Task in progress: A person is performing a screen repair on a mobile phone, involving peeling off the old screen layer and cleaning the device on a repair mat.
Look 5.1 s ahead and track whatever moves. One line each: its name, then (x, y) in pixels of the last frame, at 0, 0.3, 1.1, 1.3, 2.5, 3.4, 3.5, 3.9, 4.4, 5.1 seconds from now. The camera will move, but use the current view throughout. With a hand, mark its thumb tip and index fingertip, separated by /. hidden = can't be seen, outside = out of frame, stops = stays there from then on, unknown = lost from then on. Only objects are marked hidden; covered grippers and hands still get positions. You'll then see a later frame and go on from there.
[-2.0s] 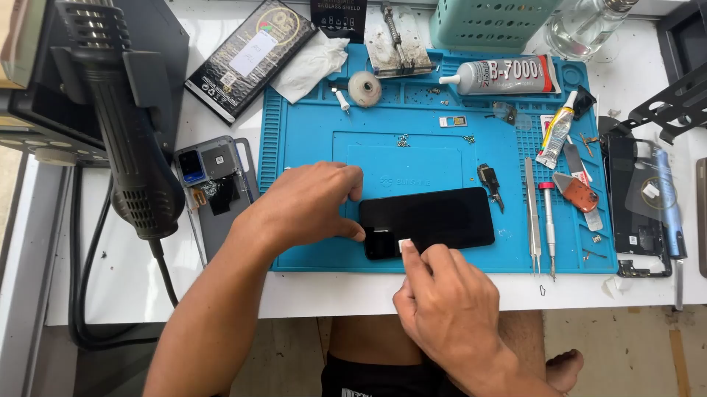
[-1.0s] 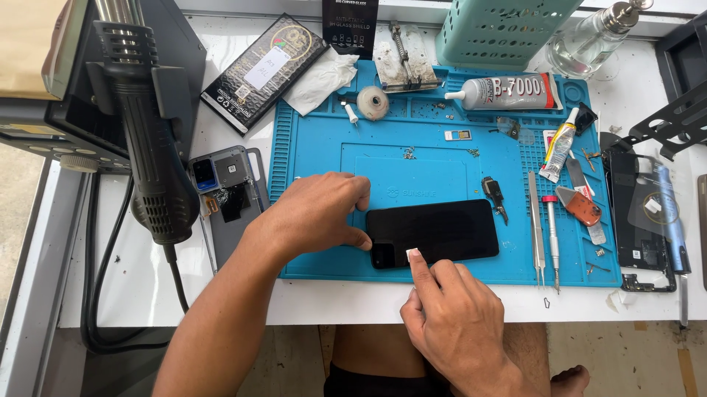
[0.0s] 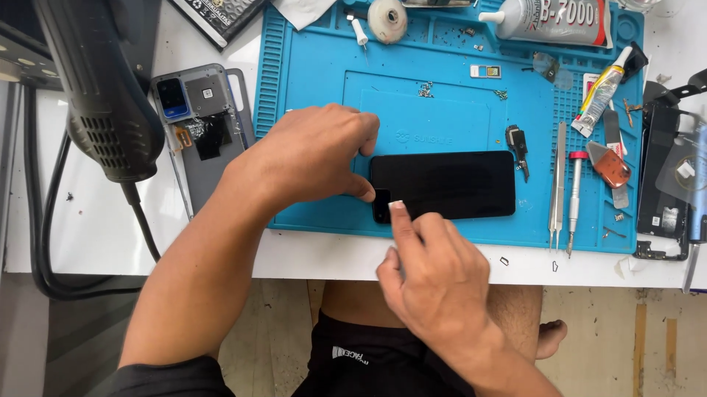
small white cleaning pad: (395, 205) (381, 208) (405, 212) (448, 209) (465, 211) (397, 209) (437, 206) (500, 199) (507, 207) (390, 199)
right hand: (398, 249)/(395, 204) (397, 256)/(382, 205) (435, 249)/(410, 207) (473, 252)/(452, 203) (477, 260)/(468, 206) (418, 236)/(403, 201) (459, 238)/(444, 201) (522, 248)/(506, 193) (523, 259)/(512, 203) (403, 241)/(391, 193)

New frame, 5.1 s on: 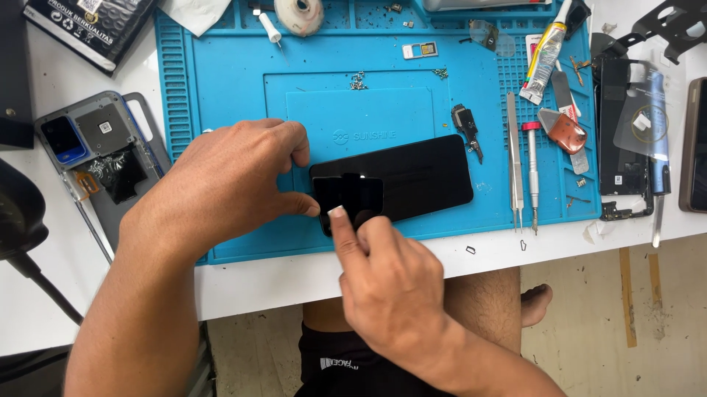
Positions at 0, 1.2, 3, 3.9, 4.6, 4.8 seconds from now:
small white cleaning pad: (336, 211) (467, 189) (431, 208) stops
black-rimmed glass screen protector: hidden hidden outside (431, 148) (431, 170) (432, 176)
black printed backing film: hidden hidden outside (431, 148) (431, 170) (432, 176)
left hand: (314, 212)/(293, 170) (312, 209)/(293, 171) outside (372, 109)/(366, 136) (359, 137)/(340, 145) (358, 124)/(339, 141)
right hand: (360, 251)/(334, 205) (476, 202)/(471, 183) (463, 200)/(478, 159) (451, 204)/(459, 132) (448, 227)/(461, 157) (446, 238)/(461, 170)

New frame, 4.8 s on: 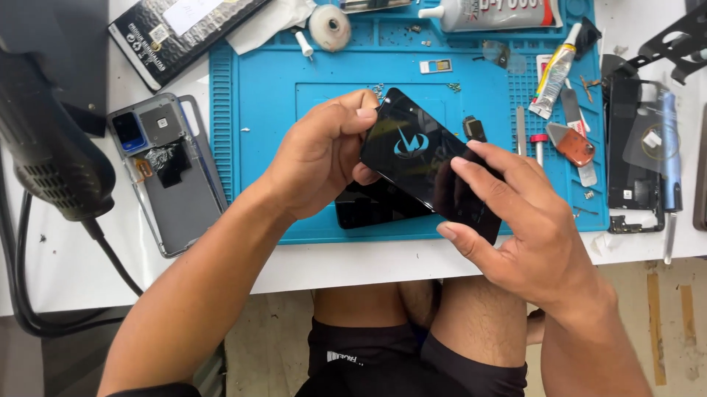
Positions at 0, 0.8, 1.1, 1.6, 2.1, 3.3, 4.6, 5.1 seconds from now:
black-rimmed glass screen protector: (433, 168) (442, 194) (445, 188) (484, 216) (533, 290) (494, 253) (584, 222) (564, 206)
black printed backing film: (433, 168) (434, 193) (442, 187) (481, 213) (538, 288) (513, 280) (278, 305) (225, 58)
left hand: (370, 119)/(354, 133) (374, 161)/(375, 170) (384, 163)/(380, 169) (422, 190)/(412, 194) (485, 270)/(467, 276) (459, 311)/(454, 304) (184, 341)/(176, 364) (188, 73)/(194, 106)
right hand: (445, 226)/(460, 165) (454, 261)/(473, 195) (467, 258)/(486, 188) (505, 284)/(530, 201) (553, 347)/(586, 269) (522, 320)/(547, 219) (577, 297)/(660, 209) (559, 284)/(644, 193)

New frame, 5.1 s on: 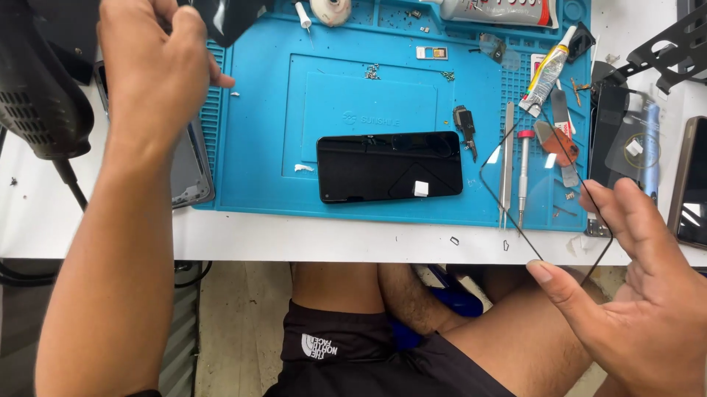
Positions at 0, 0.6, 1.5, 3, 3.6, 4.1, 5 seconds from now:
small white cleaning pad: (421, 189) (421, 189) (421, 189) (418, 183) (326, 189) (385, 182) (326, 192)
black-rimmed glass screen protector: (548, 193) (461, 173) (445, 151) (404, 118) (405, 97) (406, 102) (406, 117)
left hand: (187, 24)/(189, 57) (405, 186)/(381, 118) (385, 203)/(392, 124) (377, 172)/(378, 87) (378, 161)/(369, 69) (378, 166)/(371, 75) (376, 175)/(367, 89)
right hand: (536, 270)/(625, 182) (481, 222)/(497, 124) (456, 209)/(483, 141) (428, 183)/(427, 186) (337, 190)/(339, 192) (392, 184)/(395, 188) (336, 192)/(339, 195)

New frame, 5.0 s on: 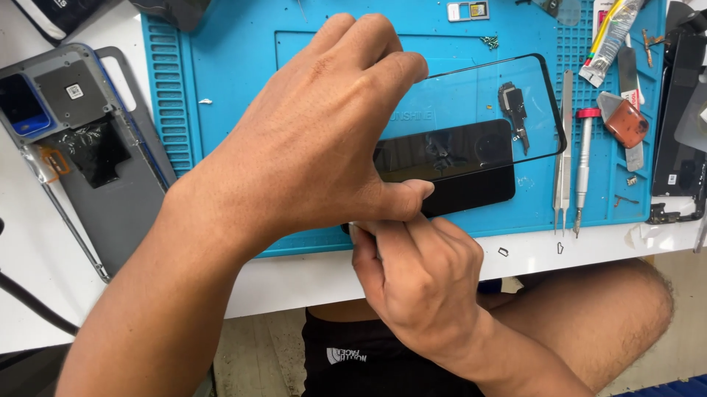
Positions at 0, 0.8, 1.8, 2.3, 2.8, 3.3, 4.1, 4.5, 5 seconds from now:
small white cleaning pad: (352, 224) (415, 226) (476, 205) (348, 224) (521, 182) (383, 222) (545, 177) (379, 213) (462, 188)
black-rimmed glass screen protector: (462, 121) (459, 125) (460, 119) (465, 122) (460, 127) (467, 119) (464, 119) (459, 106) (449, 86)
left hand: (419, 200)/(403, 85) (423, 202)/(401, 98) (423, 195)/(405, 83) (423, 200)/(415, 79) (422, 199)/(414, 76) (424, 201)/(415, 77) (424, 196)/(411, 73) (421, 190)/(405, 65) (404, 177)/(387, 54)
right hand: (366, 223)/(369, 226) (430, 231)/(428, 230) (485, 210)/(482, 213) (362, 223)/(370, 229) (529, 184)/(526, 192) (397, 227)/(398, 226) (550, 176)/(547, 188) (393, 215)/(399, 220) (387, 196)/(400, 216)

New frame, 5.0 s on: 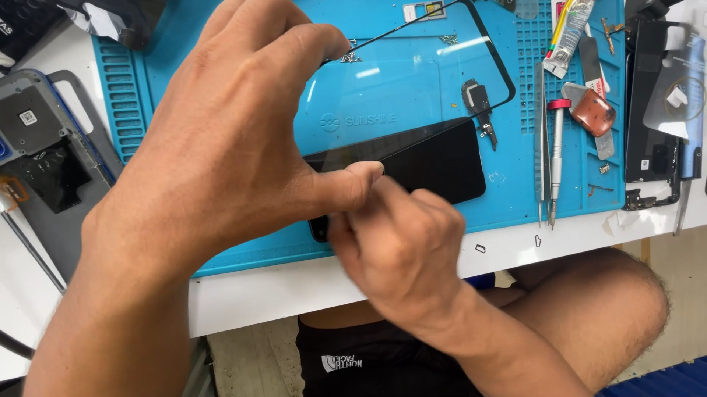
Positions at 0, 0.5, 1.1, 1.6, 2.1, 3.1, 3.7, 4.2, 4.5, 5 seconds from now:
small white cleaning pad: (430, 187) (502, 161) (506, 157) (510, 153) hidden hidden (463, 187) (484, 180) (497, 175) (517, 169)
black-rimmed glass screen protector: (400, 88) (418, 104) (410, 96) (420, 118) (425, 125) (427, 132) (427, 134) (434, 128) (435, 131) (434, 137)
left hand: (366, 180)/(334, 61) (384, 192)/(356, 69) (381, 191)/(340, 70) (389, 198)/(349, 92) (393, 203)/(354, 107) (396, 215)/(368, 103) (394, 212)/(369, 105) (391, 207)/(368, 110) (392, 214)/(369, 106) (394, 220)/(374, 99)
right hand: (355, 200)/(369, 220) (506, 162)/(505, 173) (330, 201)/(361, 229) (516, 156)/(515, 166) (325, 238)/(336, 244) (341, 241)/(350, 245) (469, 189)/(472, 194) (380, 218)/(393, 224) (355, 221)/(376, 249) (525, 169)/(525, 183)

